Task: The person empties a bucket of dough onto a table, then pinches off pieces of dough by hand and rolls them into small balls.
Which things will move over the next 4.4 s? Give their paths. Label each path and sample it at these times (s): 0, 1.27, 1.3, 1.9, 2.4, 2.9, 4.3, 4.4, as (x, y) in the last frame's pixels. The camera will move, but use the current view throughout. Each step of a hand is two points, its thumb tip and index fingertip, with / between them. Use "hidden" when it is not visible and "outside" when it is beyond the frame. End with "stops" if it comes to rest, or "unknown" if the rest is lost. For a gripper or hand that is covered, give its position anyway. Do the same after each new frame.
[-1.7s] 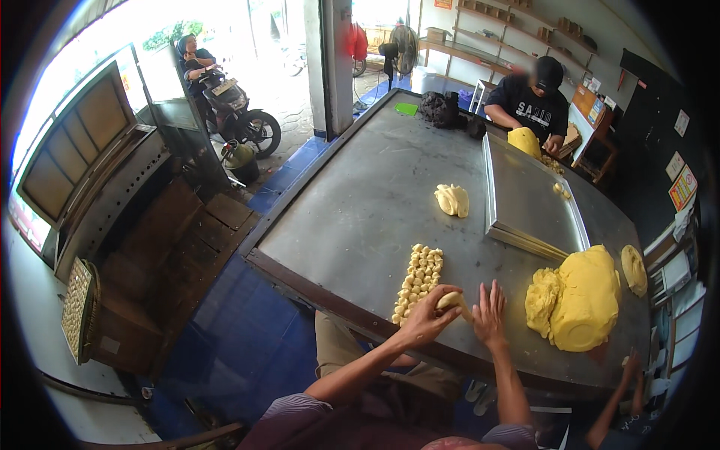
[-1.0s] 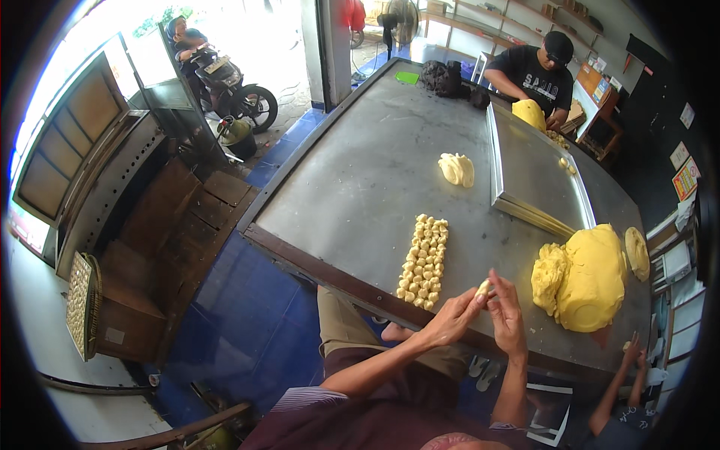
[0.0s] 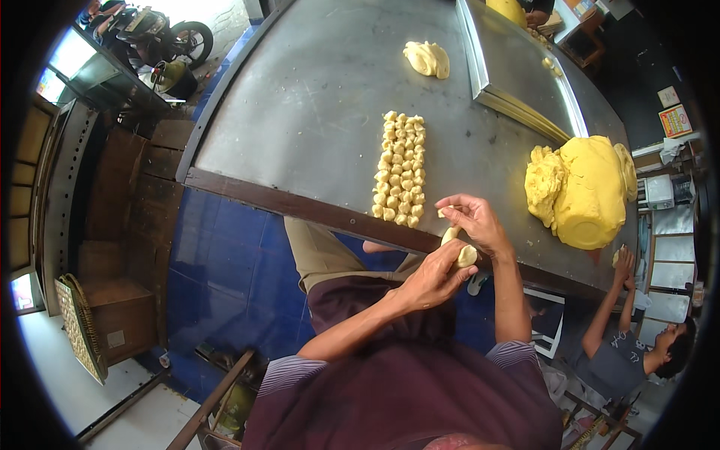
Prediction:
pale dough roll: (461, 250) (459, 233) (458, 232) (474, 215) (453, 225) (475, 208) (481, 235) (465, 227)
left hand: (476, 268)/(472, 256) (467, 240)/(462, 236) (466, 243)/(461, 238) (466, 214)/(464, 225) (457, 229)/(461, 230) (468, 201)/(465, 217) (490, 245)/(485, 232) (469, 232)/(469, 234)
right hand: (444, 208)/(442, 210) (424, 213)/(435, 209) (423, 214)/(434, 208) (469, 214)/(472, 211) (436, 200)/(439, 190) (476, 204)/(476, 206) (422, 180)/(435, 177) (421, 183)/(429, 179)

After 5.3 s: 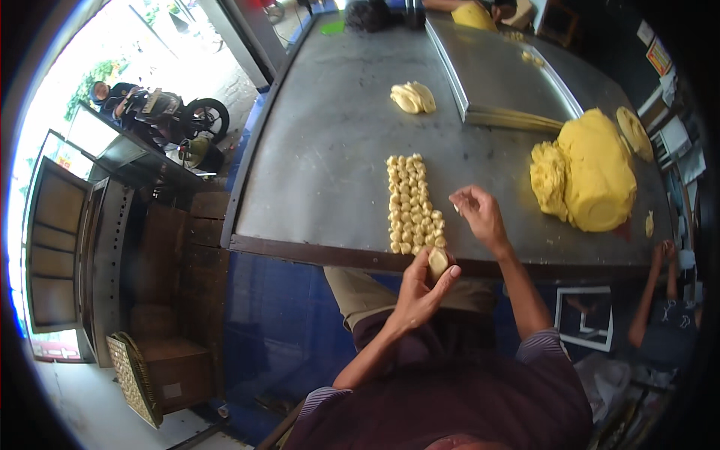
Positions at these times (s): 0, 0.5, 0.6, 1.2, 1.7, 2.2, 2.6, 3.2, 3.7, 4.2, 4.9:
pale dough roll: (438, 262) (427, 238) (430, 232) (464, 240) (440, 216) (453, 225) (428, 215) (451, 223) (436, 206) hidden hidden
left hand: (450, 260)/(451, 262) (422, 237)/(440, 231) (431, 229)/(438, 215) (470, 237)/(472, 253) (441, 214)/(450, 206) (458, 223)/(463, 240) (426, 205)/(439, 200) (457, 223)/(459, 238) (433, 201)/(443, 194) (457, 211)/(469, 225) (447, 210)/(456, 225)
right hand: (454, 197)/(455, 199) (453, 200)/(452, 187) (453, 222)/(448, 205) (442, 190)/(453, 190) (453, 218)/(446, 200) (450, 176)/(457, 181) (451, 193)/(447, 184) (442, 169)/(454, 174) (445, 205)/(438, 196) (443, 162)/(453, 168) (450, 210)/(456, 206)

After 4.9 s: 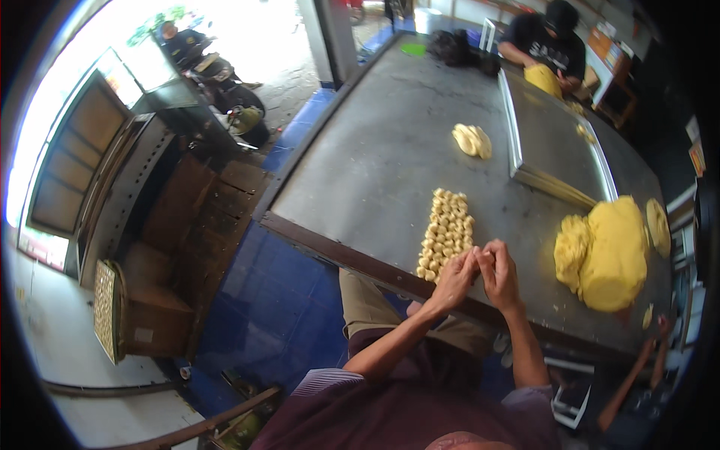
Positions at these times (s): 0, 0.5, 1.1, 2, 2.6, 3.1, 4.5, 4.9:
left hand: (477, 251)/(480, 268) (471, 261)/(479, 282) (470, 248)/(473, 267) (466, 243)/(468, 259) (452, 236)/(453, 224) (476, 228)/(471, 247) (392, 235)/(390, 229) (385, 234)/(383, 230)
right hand: (481, 253)/(487, 251) (470, 208)/(478, 208) (476, 237)/(480, 242) (469, 237)/(475, 239) (472, 231)/(471, 218) (489, 201)/(492, 205) (466, 155)/(491, 132) (464, 150)/(467, 147)

